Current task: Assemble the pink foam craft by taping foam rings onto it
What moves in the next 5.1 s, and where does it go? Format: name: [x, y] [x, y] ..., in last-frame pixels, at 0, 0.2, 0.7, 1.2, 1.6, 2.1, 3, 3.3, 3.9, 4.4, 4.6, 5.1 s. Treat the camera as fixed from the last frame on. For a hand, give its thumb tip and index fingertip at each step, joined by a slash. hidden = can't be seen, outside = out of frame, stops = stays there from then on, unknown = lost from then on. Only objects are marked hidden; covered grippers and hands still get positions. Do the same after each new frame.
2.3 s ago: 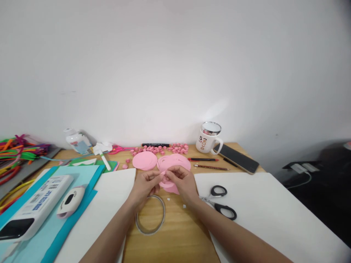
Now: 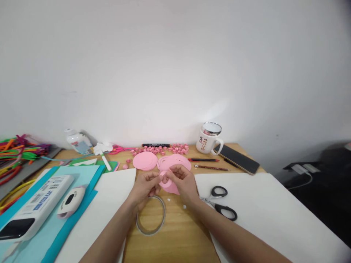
right hand: [168, 172]/[171, 171] [167, 173]/[170, 172] [168, 173]/[168, 172] [167, 173]/[168, 171] [167, 174]/[168, 172] [167, 173]/[168, 172] [166, 176]/[167, 174] [165, 175]/[165, 172] [166, 175]/[165, 173] [166, 175]/[166, 174] [167, 174]/[164, 173] [164, 177]/[166, 176]

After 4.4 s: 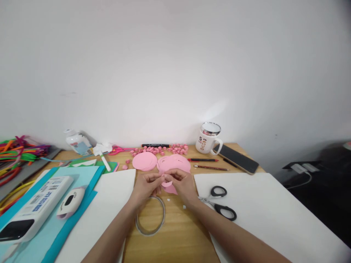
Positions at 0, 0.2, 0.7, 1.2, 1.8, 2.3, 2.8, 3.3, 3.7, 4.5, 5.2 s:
pink spiral craft strip: [166, 181] [164, 179] [163, 179] [162, 178] [160, 176] [160, 177] stops
left hand: [166, 177]/[167, 179] [166, 176]/[166, 178] [165, 176]/[164, 185] [165, 176]/[165, 185] [159, 172]/[160, 177] [161, 172]/[161, 177] [165, 176]/[163, 175] [164, 176]/[163, 174] [165, 176]/[163, 177] [165, 180]/[165, 178] [165, 180]/[165, 177]
right hand: [165, 176]/[165, 174] [166, 174]/[163, 173] [164, 178]/[165, 176] [162, 181]/[166, 177] [160, 181]/[161, 173] [164, 176]/[165, 173] [166, 174]/[169, 170] [165, 175]/[167, 171] stops

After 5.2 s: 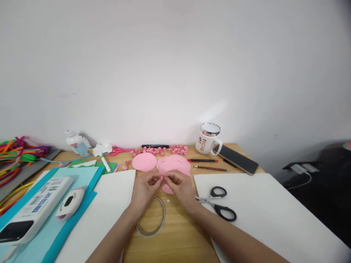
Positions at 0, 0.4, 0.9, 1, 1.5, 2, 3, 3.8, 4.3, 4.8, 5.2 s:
pink spiral craft strip: [162, 178] [163, 178] [161, 180] [161, 180] [162, 179] [162, 177] [163, 178] [163, 176] [154, 170] [156, 173] [154, 173]
thin white tape roll: [150, 216] [150, 216] [150, 216] [150, 216] [150, 216] [150, 216] [150, 216] [150, 216] [152, 213] [155, 209] [152, 207]
left hand: [164, 181]/[164, 178] [164, 181]/[165, 178] [161, 183]/[165, 182] [161, 183]/[164, 183] [164, 182]/[165, 180] [165, 180]/[164, 173] [166, 178]/[165, 176] [163, 177]/[164, 172] [155, 172]/[156, 168] stops
right hand: [165, 179]/[163, 178] [166, 181]/[162, 179] [165, 183]/[161, 183] [165, 183]/[161, 184] [166, 181]/[163, 182] [166, 179]/[164, 179] [166, 180]/[165, 181] [165, 178]/[164, 179] [162, 198]/[158, 197] [151, 189]/[152, 195] [169, 213]/[153, 215]

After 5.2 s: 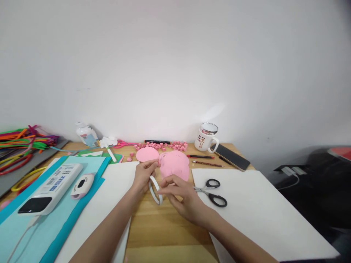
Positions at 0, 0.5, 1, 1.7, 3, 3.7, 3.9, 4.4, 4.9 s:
black-handled scissors: [210, 192] [206, 191] [208, 191] [172, 193] [171, 193] [170, 194] [173, 202] stops
right hand: [170, 194]/[157, 194] [212, 197]/[195, 185] [221, 193]/[205, 186] [180, 201]/[161, 190] [179, 195]/[164, 194] [176, 197]/[163, 197] [173, 212]/[169, 206] [168, 219]/[168, 203] [168, 212]/[165, 196]

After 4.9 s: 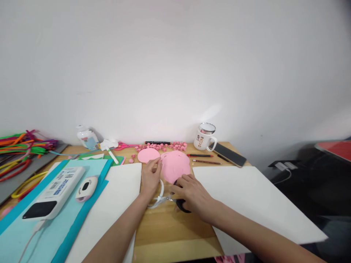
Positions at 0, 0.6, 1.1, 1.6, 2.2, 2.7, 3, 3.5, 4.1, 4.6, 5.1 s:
pink spiral craft strip: [160, 161] [161, 162] [161, 162] [163, 161] [164, 162] [165, 162] stops
black-handled scissors: [177, 199] [192, 176] [212, 180] [211, 180] [212, 180] [209, 172] [208, 172] [208, 175] stops
left hand: [162, 163]/[163, 159] [165, 169]/[170, 163] [162, 165]/[164, 161] [164, 163]/[165, 159] [164, 163]/[164, 159] [166, 163]/[166, 159] stops
right hand: [173, 209]/[170, 194] [187, 180]/[188, 174] [217, 177]/[206, 172] [201, 171]/[201, 174] [198, 170]/[201, 173] [202, 170]/[202, 174] [202, 171]/[202, 175] [202, 166]/[205, 172] [169, 164]/[170, 170] [169, 164]/[167, 167] [169, 163]/[168, 168]

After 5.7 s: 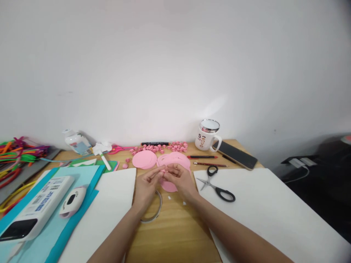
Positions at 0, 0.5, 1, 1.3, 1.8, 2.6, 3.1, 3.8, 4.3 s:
pink spiral craft strip: [163, 171] [163, 172] [162, 172] [163, 173] [162, 173] [162, 173] [157, 167] [162, 173] [163, 173]
left hand: [164, 173]/[165, 168] [162, 173]/[163, 168] [163, 174]/[162, 168] [163, 175]/[165, 170] [163, 175]/[164, 169] [162, 174]/[162, 168] [155, 168]/[156, 164] [163, 174]/[164, 170] [164, 175]/[164, 170]
right hand: [165, 173]/[167, 169] [166, 172]/[168, 173] [164, 173]/[165, 177] [165, 173]/[163, 177] [164, 174]/[163, 178] [166, 173]/[166, 178] [160, 189]/[159, 187] [168, 176]/[164, 176] [168, 174]/[165, 175]

